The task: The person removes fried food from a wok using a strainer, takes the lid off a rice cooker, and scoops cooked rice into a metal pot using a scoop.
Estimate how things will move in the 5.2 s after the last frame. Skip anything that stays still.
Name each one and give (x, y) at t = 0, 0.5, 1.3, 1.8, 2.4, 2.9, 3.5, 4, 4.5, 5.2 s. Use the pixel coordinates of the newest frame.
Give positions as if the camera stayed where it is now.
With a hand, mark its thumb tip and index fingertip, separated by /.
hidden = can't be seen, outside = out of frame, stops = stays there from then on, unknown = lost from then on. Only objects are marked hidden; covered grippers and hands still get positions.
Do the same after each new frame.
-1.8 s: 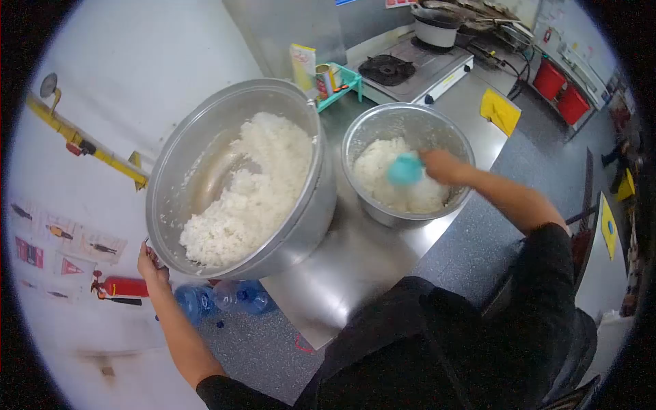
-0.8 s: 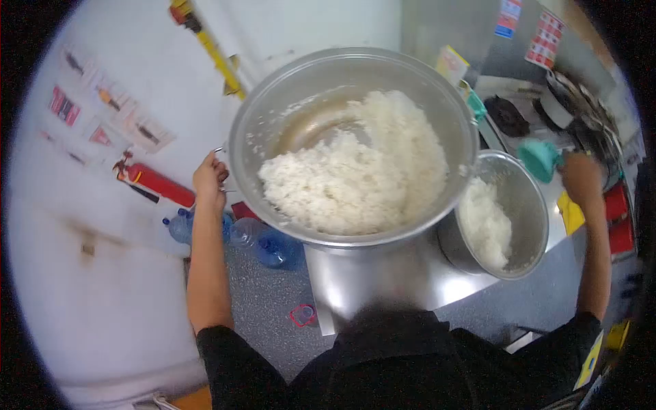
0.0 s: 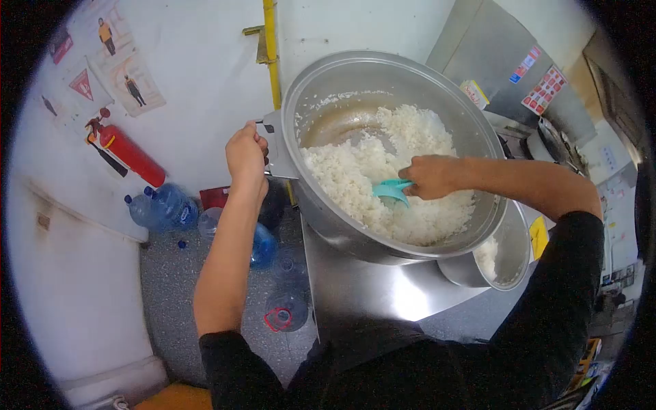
teal plastic scoop: (391, 192) (398, 203) (512, 166) (497, 244) (478, 150) (357, 170) (380, 182) (476, 154) (527, 227) (500, 246)
large rice cooker pot: (393, 159) (385, 159) (401, 161) (386, 154) (400, 162) (400, 158) (388, 159) (406, 158) (385, 156) (382, 157)
right hand: (408, 194)/(412, 182) (417, 212)/(422, 203) (516, 168)/(506, 177) (510, 254)/(513, 242) (508, 164)/(507, 144) (383, 169)/(386, 161) (384, 191)/(387, 183) (469, 160)/(469, 164) (533, 248)/(531, 238) (512, 262)/(513, 264)

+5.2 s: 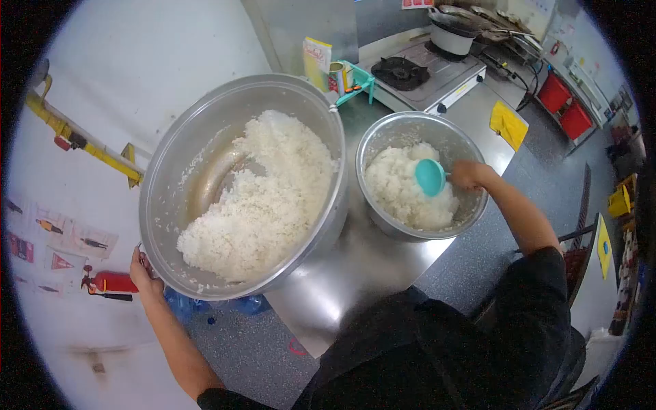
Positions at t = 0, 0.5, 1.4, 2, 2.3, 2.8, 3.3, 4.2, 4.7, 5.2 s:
teal plastic scoop: (432, 177) (309, 77) (204, 219) (214, 221) (227, 184) (444, 143) (446, 165) (231, 162) (197, 217) (204, 231)
large rice cooker pot: (244, 188) (230, 198) (177, 225) (188, 219) (211, 208) (246, 189) (244, 187) (218, 208) (186, 222) (182, 225)
right hand: (457, 185)/(462, 186) (335, 69)/(346, 60) (204, 214)/(219, 199) (214, 229)/(229, 218) (226, 190)/(235, 186) (461, 153)/(463, 149) (472, 181)/(477, 176) (244, 149)/(249, 142) (200, 203)/(203, 195) (210, 228)/(215, 215)

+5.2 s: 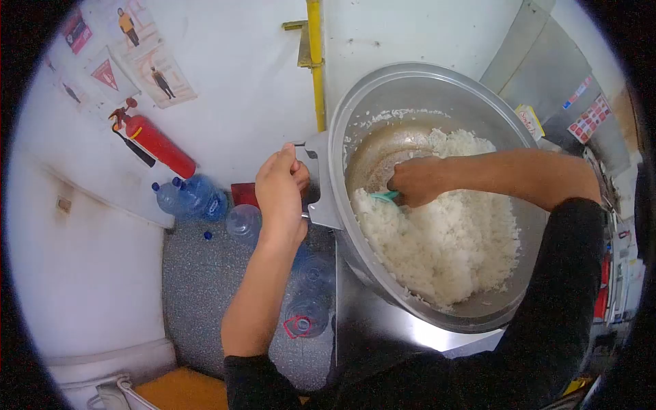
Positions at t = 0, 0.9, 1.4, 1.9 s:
teal plastic scoop: (381, 196) (457, 181) (597, 279) (575, 280)
large rice cooker pot: (439, 198) (459, 202) (443, 189) (432, 181)
right hand: (400, 202)/(409, 192) (479, 187)/(478, 192) (597, 279)/(591, 283) (575, 303)/(578, 297)

